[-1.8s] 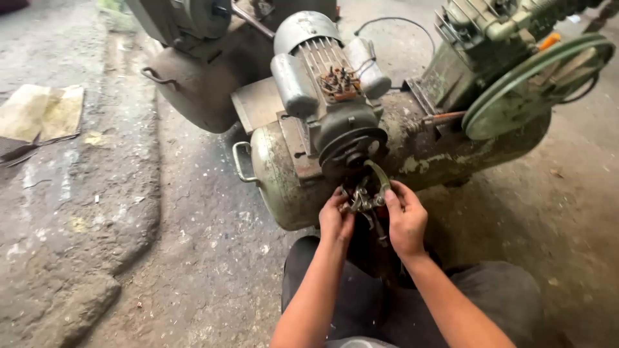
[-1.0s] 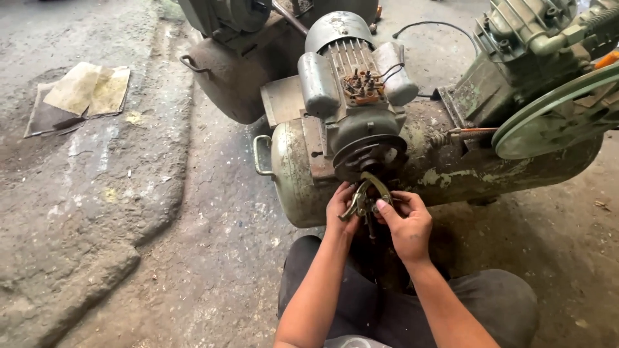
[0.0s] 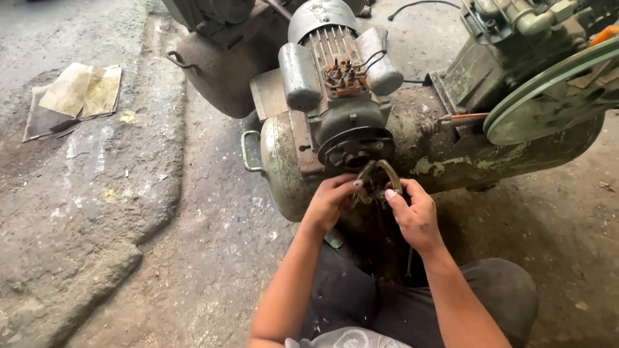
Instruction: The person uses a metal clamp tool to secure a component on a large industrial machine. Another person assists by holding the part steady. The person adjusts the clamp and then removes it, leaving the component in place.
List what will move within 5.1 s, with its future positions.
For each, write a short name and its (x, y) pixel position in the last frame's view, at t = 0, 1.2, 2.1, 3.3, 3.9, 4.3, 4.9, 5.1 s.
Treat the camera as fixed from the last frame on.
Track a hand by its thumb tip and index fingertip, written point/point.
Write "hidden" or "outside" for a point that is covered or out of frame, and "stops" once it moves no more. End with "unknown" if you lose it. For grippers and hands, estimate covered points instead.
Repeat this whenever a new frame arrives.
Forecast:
metal three-jaw gear puller: (373, 189) (358, 184) (358, 185) (362, 182) (357, 184) (359, 182) (364, 175) (361, 182)
left hand: (362, 181)/(362, 179) (336, 162)/(335, 169) (323, 188)/(304, 189) (321, 180)/(343, 186) (341, 164)/(353, 159) (323, 156)/(354, 158) (316, 162)/(356, 161) (341, 182)/(344, 180)
right hand: (388, 191)/(386, 191) (373, 177)/(381, 168) (357, 173)/(364, 160) (377, 172)/(381, 165) (369, 211)/(375, 201) (372, 209)/(364, 209) (381, 203)/(369, 205) (375, 213)/(361, 213)

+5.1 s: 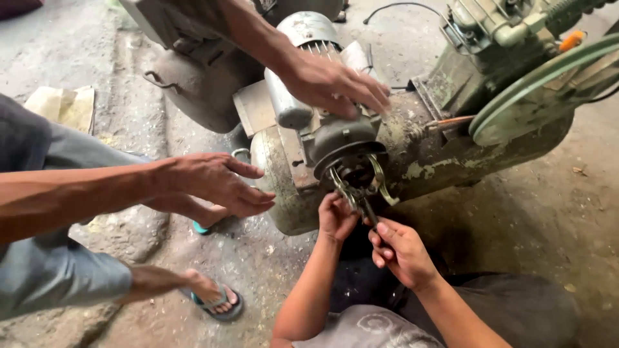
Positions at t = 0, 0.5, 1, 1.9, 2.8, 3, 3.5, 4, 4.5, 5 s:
left hand: (339, 193)/(342, 191) (343, 193)/(347, 191) (344, 193)/(346, 188) (338, 176)/(353, 165) (344, 192)/(366, 192) (333, 189)/(361, 183) (347, 198)/(344, 202) (344, 197)/(348, 193) (348, 179)/(369, 176) (346, 194)/(345, 205)
right hand: (379, 224)/(364, 224) (378, 229)/(363, 227) (380, 229)/(362, 220) (380, 226)/(364, 222) (378, 235)/(364, 228) (378, 235)/(364, 229) (381, 238)/(366, 234) (386, 236)/(371, 231) stops

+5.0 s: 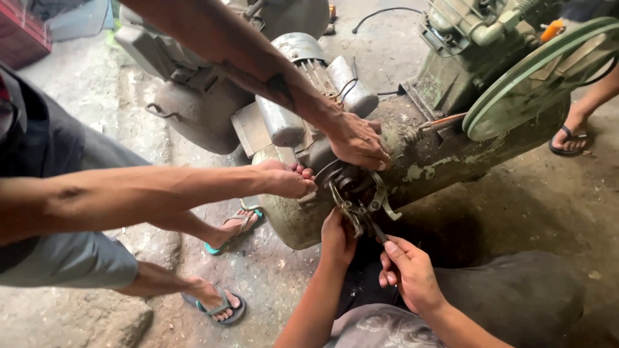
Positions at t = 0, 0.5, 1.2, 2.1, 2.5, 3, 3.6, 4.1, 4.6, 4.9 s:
left hand: (346, 206)/(345, 217) (349, 213)/(345, 211) (320, 195)/(359, 181) (325, 188)/(369, 177) (327, 188)/(367, 179) (329, 188)/(360, 179) (328, 187)/(365, 178) (330, 186)/(365, 177) (326, 187)/(370, 178) (327, 189)/(370, 181)
right hand: (387, 244)/(376, 239) (386, 244)/(372, 240) (385, 242)/(373, 243) (379, 244)/(369, 243) (385, 231)/(372, 249) (376, 241)/(377, 243) (382, 234)/(373, 261) (371, 245)/(380, 239) (387, 235)/(383, 258) (379, 237)/(371, 255)

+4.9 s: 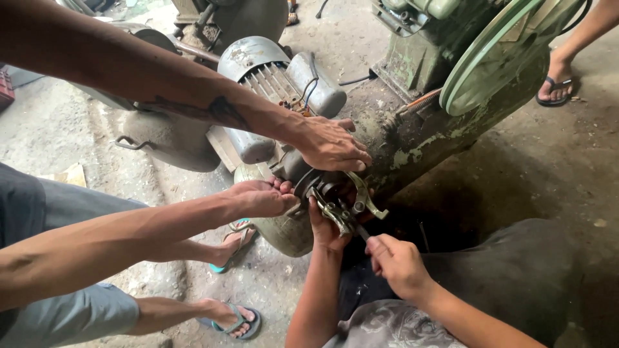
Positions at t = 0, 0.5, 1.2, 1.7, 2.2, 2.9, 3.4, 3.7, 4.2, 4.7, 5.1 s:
right hand: (372, 240)/(368, 259) (370, 240)/(370, 246) (380, 224)/(369, 243) (366, 242)/(373, 242) (376, 228)/(370, 253) (378, 233)/(368, 251) (377, 232)/(371, 260) (383, 229)/(375, 253) (373, 239)/(377, 244) (374, 236)/(375, 253) (371, 240)/(381, 245)

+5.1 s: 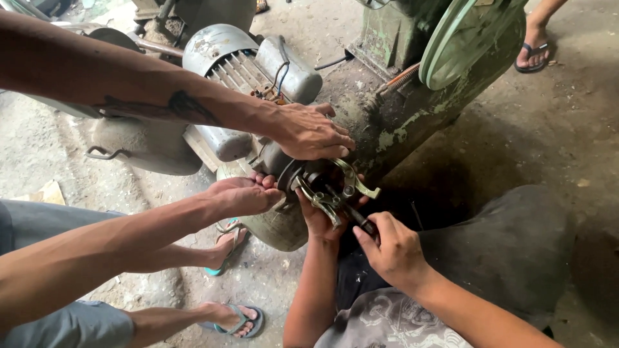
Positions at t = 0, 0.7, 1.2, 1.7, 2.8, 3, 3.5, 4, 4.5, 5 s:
right hand: (360, 229)/(370, 233) (359, 228)/(379, 243) (359, 226)/(369, 222) (363, 226)/(382, 245) (353, 233)/(366, 220) (362, 221)/(375, 244) (351, 221)/(366, 219) (366, 214)/(376, 238) (352, 230)/(366, 214) (367, 214)/(371, 241)

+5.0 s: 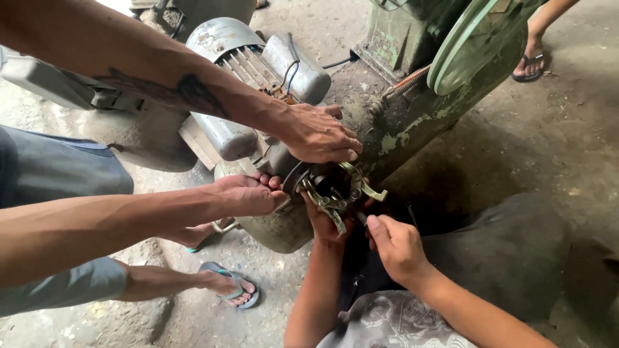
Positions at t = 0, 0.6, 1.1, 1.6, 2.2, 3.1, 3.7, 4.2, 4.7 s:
left hand: (302, 191)/(347, 169) (304, 188)/(345, 171) (305, 190)/(345, 171) (301, 189)/(353, 170) (300, 191)/(350, 169) (299, 189)/(346, 166) (328, 179)/(328, 165) (337, 181)/(340, 179) (325, 187)/(330, 191)
right hand: (373, 219)/(375, 246) (370, 213)/(364, 241) (354, 228)/(367, 219) (370, 211)/(366, 244) (358, 225)/(368, 215) (359, 221)/(369, 211) (353, 216)/(371, 223) (364, 200)/(365, 227) (359, 213)/(374, 226)

